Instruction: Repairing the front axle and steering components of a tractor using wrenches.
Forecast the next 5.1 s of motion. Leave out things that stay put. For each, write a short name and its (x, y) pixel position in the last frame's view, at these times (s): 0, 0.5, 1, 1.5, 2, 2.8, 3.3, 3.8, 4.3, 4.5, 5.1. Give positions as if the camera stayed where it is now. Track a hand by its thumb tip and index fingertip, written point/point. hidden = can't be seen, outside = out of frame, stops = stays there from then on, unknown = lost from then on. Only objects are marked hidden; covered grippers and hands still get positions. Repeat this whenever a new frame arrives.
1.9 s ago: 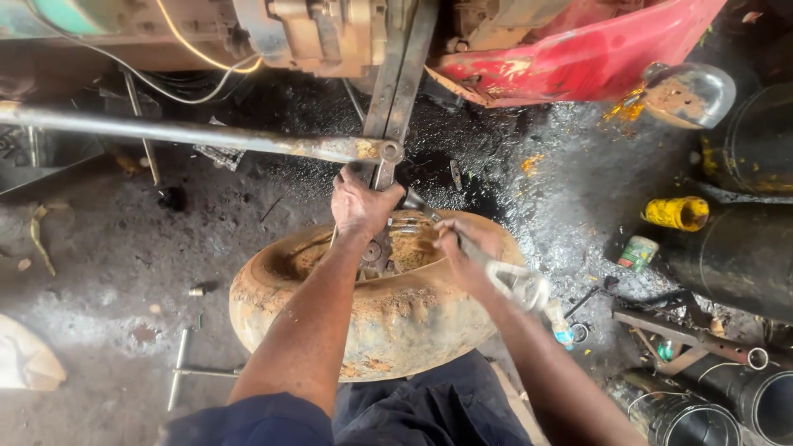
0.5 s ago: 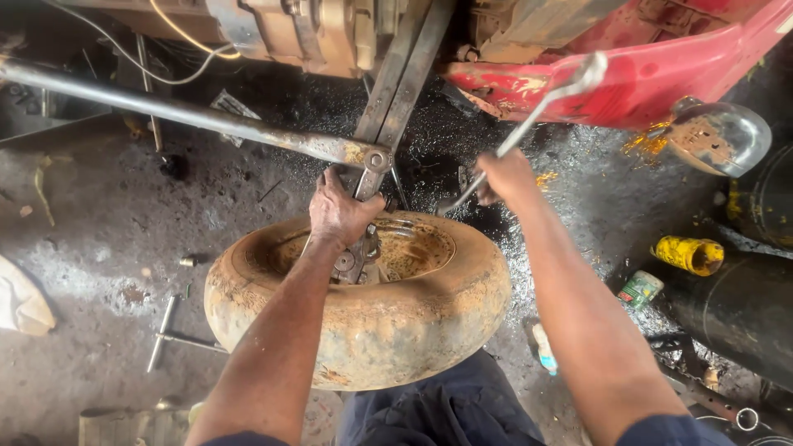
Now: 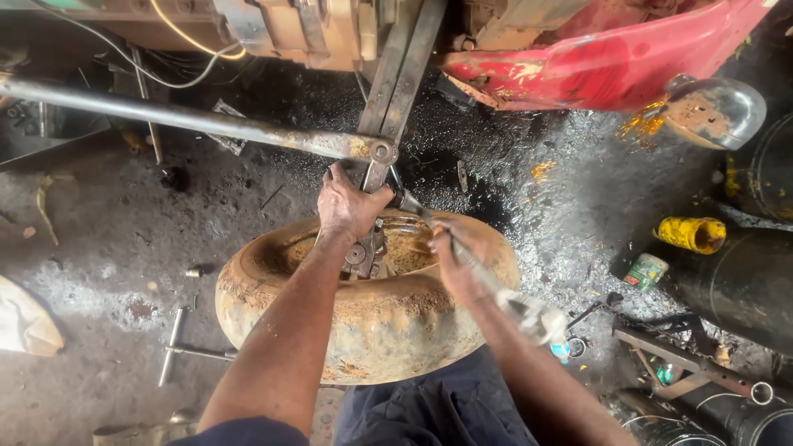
long silver double-ended ring wrench: (473, 266) (496, 182) (502, 142) (432, 298) (445, 293) (471, 267) (468, 273) (491, 128) (492, 136) (501, 158) (468, 272)
right hand: (438, 236)/(429, 229) (437, 183)/(427, 193) (458, 175)/(455, 182) (414, 260)/(412, 253) (423, 252)/(416, 252) (435, 237)/(427, 238) (433, 236)/(422, 235) (455, 152)/(447, 161) (455, 159)/(448, 166) (454, 170)/(447, 176) (429, 245)/(422, 241)

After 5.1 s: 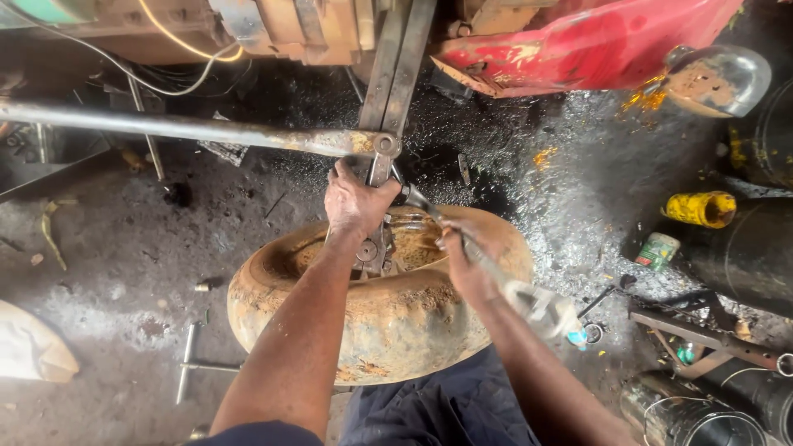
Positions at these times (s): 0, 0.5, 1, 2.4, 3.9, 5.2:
long silver double-ended ring wrench: (483, 260) (508, 190) (547, 187) (414, 339) (428, 337) (428, 337)
right hand: (443, 236)/(435, 233) (452, 177)/(440, 196) (517, 207)/(508, 220) (405, 357)/(387, 331) (410, 193)/(403, 179) (410, 185)/(404, 185)

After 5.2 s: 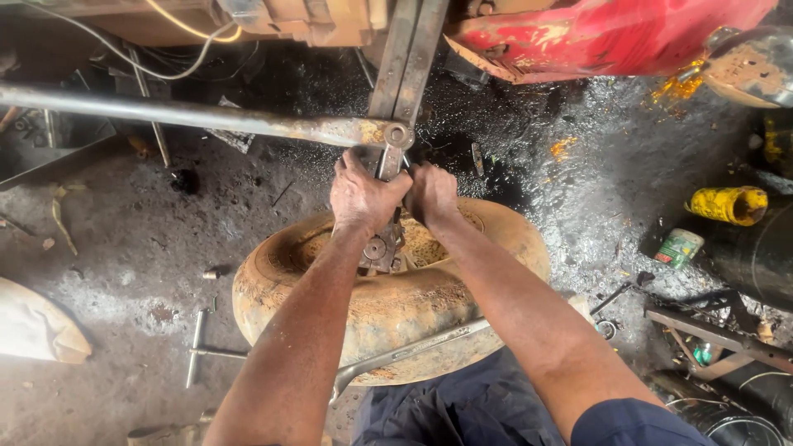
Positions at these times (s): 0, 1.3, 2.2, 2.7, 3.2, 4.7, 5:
right hand: (421, 178)/(415, 178) (422, 186)/(416, 179) (421, 189)/(416, 192) (397, 206)/(397, 208) (405, 194)/(402, 185) (405, 210)/(398, 205) (400, 204)/(402, 206)

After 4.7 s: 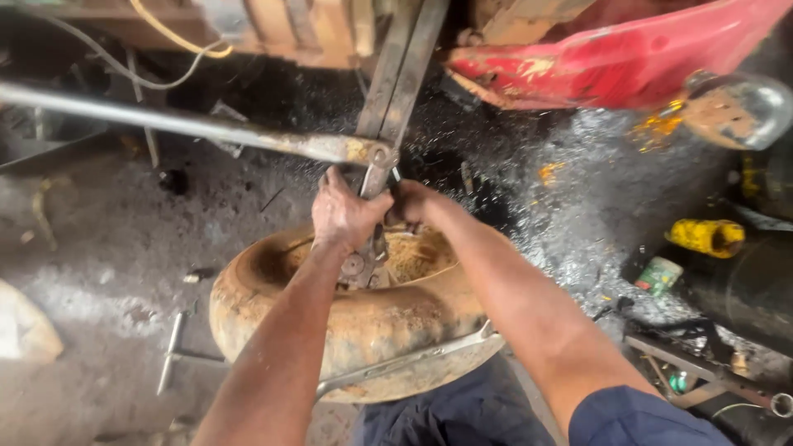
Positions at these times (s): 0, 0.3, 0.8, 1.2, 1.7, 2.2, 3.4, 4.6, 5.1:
right hand: (393, 226)/(386, 220) (389, 219)/(391, 221) (406, 214)/(396, 203) (405, 198)/(396, 199) (405, 193)/(394, 221) (401, 191)/(391, 218) (406, 188)/(390, 219) (399, 192)/(391, 222) (397, 190)/(381, 210)

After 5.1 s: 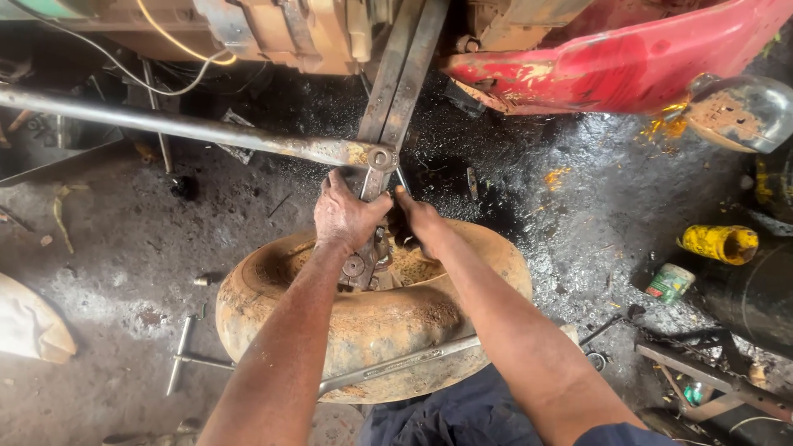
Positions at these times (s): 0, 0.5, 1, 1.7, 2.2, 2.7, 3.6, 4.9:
long silver double-ended ring wrench: (419, 358) (419, 358) (419, 358) (419, 358) (401, 356) (415, 350) (631, 261) (414, 318)
right hand: (401, 191)/(386, 211) (398, 194)/(388, 210) (402, 196)/(391, 205) (397, 203)/(398, 199) (414, 379)/(408, 339) (326, 382)/(324, 365) (575, 238)/(560, 237) (396, 313)/(399, 307)

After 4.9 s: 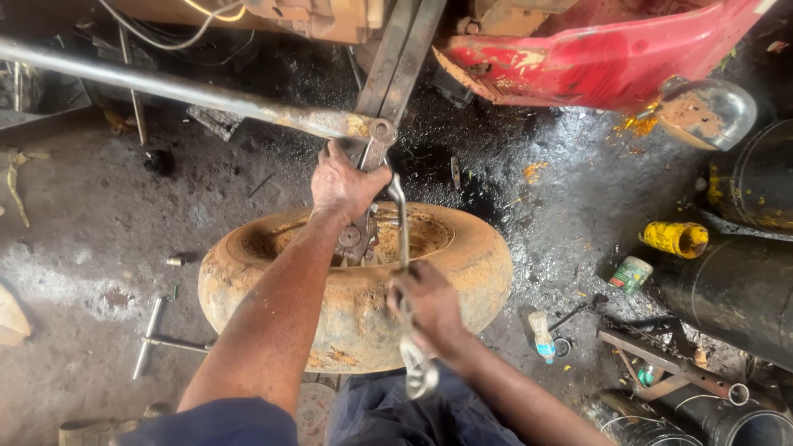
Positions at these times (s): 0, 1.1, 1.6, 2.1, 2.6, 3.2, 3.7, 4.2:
long silver double-ended ring wrench: (406, 291) (501, 103) (440, 261) (483, 106) (476, 227) (489, 100) (435, 257) (514, 137)
right hand: (390, 285)/(393, 279) (464, 126)/(462, 140) (422, 226)/(416, 225) (456, 119)/(448, 133) (445, 208)/(433, 211) (461, 115)/(460, 127) (418, 229)/(414, 235) (478, 145)/(468, 156)

